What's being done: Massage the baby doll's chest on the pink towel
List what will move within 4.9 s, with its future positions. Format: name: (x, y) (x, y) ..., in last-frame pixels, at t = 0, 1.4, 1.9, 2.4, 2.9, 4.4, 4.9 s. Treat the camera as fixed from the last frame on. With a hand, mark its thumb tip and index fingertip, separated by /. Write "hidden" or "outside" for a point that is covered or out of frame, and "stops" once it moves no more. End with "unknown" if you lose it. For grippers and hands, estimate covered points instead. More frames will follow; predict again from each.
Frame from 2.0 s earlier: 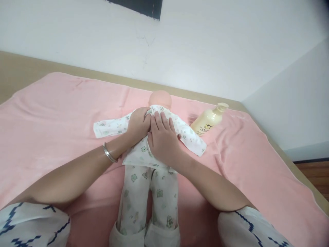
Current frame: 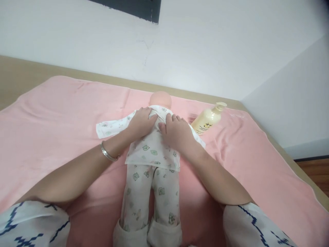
right hand: (160, 123)/(167, 115) (160, 125)/(164, 127) (161, 123)/(165, 121) (163, 116)/(165, 113) (161, 117)/(168, 110) (161, 120)/(164, 120) (161, 118)/(165, 117)

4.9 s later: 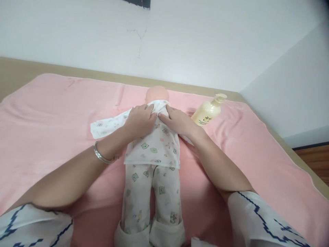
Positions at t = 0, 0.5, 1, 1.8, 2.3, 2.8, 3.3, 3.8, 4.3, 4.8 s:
left hand: (152, 113)/(153, 115) (153, 115)/(155, 111) (153, 114)/(155, 114) (152, 112)/(150, 107) (151, 111)/(150, 115) (151, 112)/(151, 115) (149, 109)/(149, 115) (150, 116)/(153, 118) (151, 114)/(150, 106) (151, 115)/(154, 113)
right hand: (158, 113)/(163, 113) (160, 110)/(163, 114) (159, 111)/(164, 111) (157, 111)/(164, 108) (158, 115)/(161, 119) (158, 115)/(158, 111) (158, 117)/(155, 111) (159, 117)/(159, 109) (160, 114)/(161, 103) (159, 114)/(158, 109)

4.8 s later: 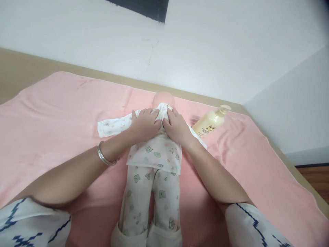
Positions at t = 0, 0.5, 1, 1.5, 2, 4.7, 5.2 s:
right hand: (165, 118)/(163, 113) (165, 115)/(168, 107) (166, 116)/(167, 109) (164, 117)/(167, 108) (162, 124)/(162, 113) unknown

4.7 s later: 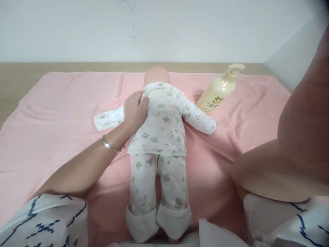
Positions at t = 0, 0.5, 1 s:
left hand: (146, 98)/(150, 100) (146, 98)/(150, 98) (194, 37)/(206, 48)

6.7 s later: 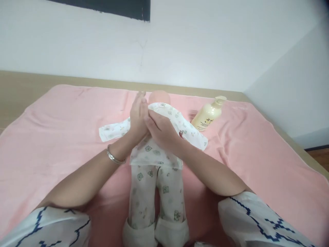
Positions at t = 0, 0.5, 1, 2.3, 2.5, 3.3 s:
left hand: (142, 97)/(145, 91) (148, 114)/(153, 110) (146, 114)/(153, 111) (156, 122)/(160, 121) (154, 118)/(156, 120) (153, 122)/(157, 126)
right hand: (142, 114)/(140, 122) (159, 122)/(164, 109) (157, 121)/(161, 108) (159, 116)/(164, 105) (156, 126)/(161, 112) (161, 118)/(161, 112)

